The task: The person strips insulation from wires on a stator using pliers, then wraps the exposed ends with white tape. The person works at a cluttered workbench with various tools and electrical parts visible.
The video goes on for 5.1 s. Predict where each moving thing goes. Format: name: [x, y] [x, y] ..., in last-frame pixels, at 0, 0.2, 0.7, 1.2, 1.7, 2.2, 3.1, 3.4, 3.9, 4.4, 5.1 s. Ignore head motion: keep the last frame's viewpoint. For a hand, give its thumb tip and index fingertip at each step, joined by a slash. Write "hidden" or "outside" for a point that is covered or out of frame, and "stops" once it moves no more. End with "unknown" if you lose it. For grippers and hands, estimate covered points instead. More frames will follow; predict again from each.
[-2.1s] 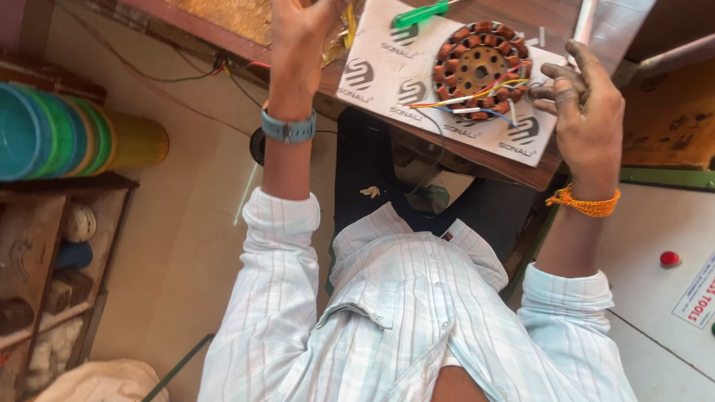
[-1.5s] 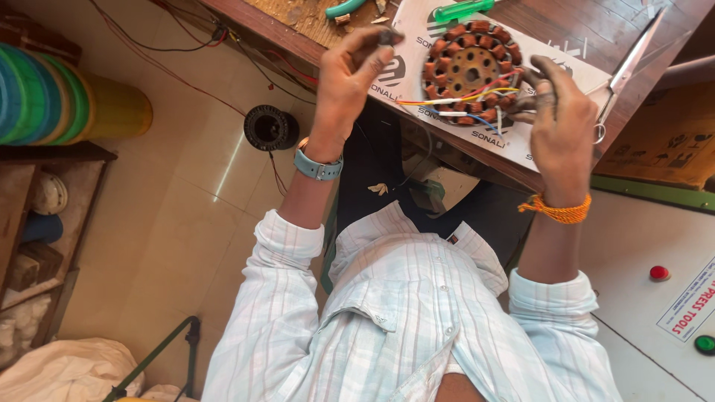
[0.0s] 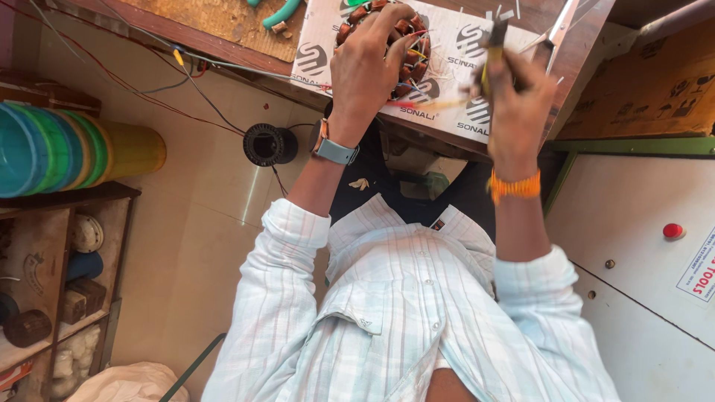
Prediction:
copper-wound stator with lead wires: [384, 48] [377, 38] [371, 36] [373, 34] [370, 35] [370, 36] [371, 41] stops
black-tipped tool with yellow-taped handle: [495, 50] [471, 20] [473, 19] [451, 19] [450, 35] stops
left hand: [408, 36]/[405, 22] [414, 33]/[406, 30] [425, 25]/[413, 19] [416, 28]/[407, 25] [411, 33]/[409, 27] [412, 33]/[410, 28] [412, 38]/[409, 34] stops
right hand: [493, 59]/[479, 47] [465, 32]/[464, 21] [467, 27]/[472, 22] [450, 29]/[452, 23] [452, 41]/[457, 36] [451, 40]/[456, 37] [449, 44]/[453, 40] [448, 42]/[453, 41] [447, 44]/[451, 43] [449, 43]/[453, 42] [450, 43]/[457, 41]

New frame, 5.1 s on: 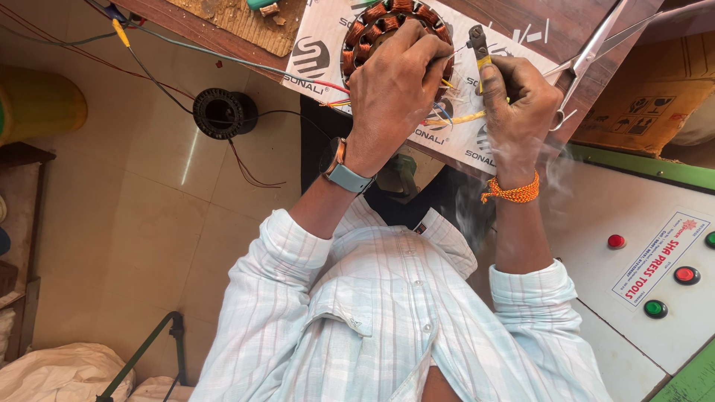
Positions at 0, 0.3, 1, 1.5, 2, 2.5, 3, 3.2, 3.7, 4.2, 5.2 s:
black-tipped tool with yellow-taped handle: [483, 58] [482, 59] [483, 60] [484, 62] [484, 63] [484, 64] [496, 54] [496, 53] [498, 52] [518, 72] [491, 77]
left hand: [448, 58]/[443, 51] [447, 58]/[442, 51] [447, 59]/[442, 54] [450, 58]/[444, 54] [450, 60]/[445, 55] [450, 59]/[443, 55] [451, 66]/[443, 47] [442, 85]/[444, 63] [447, 86]/[442, 74] [448, 82]/[440, 73] [449, 79]/[440, 67]
right hand: [485, 64]/[490, 60] [485, 67]/[488, 63] [483, 69]/[487, 65] [485, 68]/[488, 65] [483, 69]/[487, 67] [484, 71]/[489, 66] [485, 71]/[494, 59] [483, 65]/[496, 58] [485, 61]/[498, 52] [510, 90]/[514, 75] [489, 86]/[496, 87]

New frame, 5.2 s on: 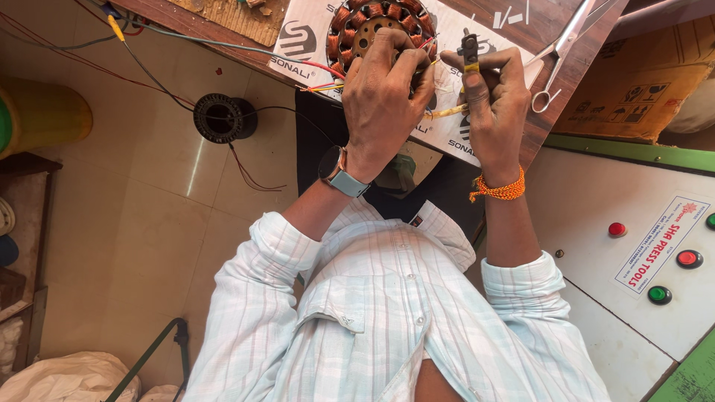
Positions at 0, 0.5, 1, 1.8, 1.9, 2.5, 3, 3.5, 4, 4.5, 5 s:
right hand: [470, 72]/[478, 73] [475, 70]/[474, 67] [470, 73]/[470, 72] [469, 71]/[465, 71] stops

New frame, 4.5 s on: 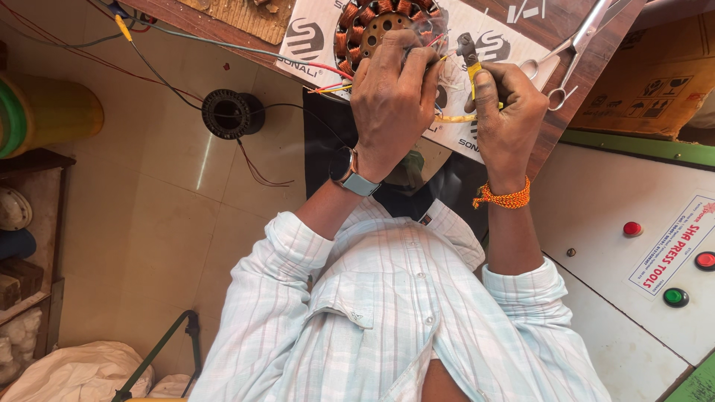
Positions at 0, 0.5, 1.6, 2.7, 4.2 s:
copper-wound stator with lead wires: [391, 39] [391, 38] [392, 39] [399, 39] [403, 17]
black-tipped tool with yellow-taped handle: [473, 67] [472, 66] [473, 67] [494, 57] [527, 30]
left hand: [440, 63]/[428, 54] [441, 62]/[429, 55] [440, 63]/[430, 54] [427, 102]/[438, 83] [475, 56]/[467, 51]
right hand: [477, 71]/[475, 70] [478, 71]/[476, 70] [476, 72]/[475, 70] [483, 71]/[494, 54] [518, 45]/[520, 31]

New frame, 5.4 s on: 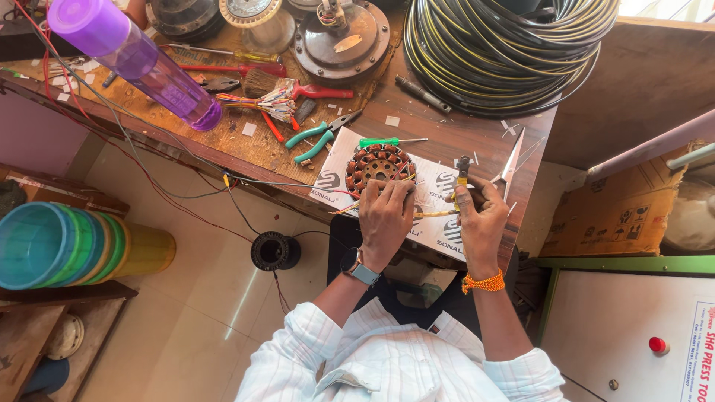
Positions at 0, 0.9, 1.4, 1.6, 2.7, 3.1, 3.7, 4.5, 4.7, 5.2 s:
black-tipped tool with yellow-taped handle: [461, 179] [464, 182] [451, 201] [444, 203] [441, 205] stops
left hand: [413, 194]/[410, 183] [413, 195]/[413, 187] [411, 200]/[406, 200] stops
right hand: [457, 186]/[460, 179] [460, 189]/[462, 180] [449, 205]/[450, 209] [444, 206]/[444, 210] stops

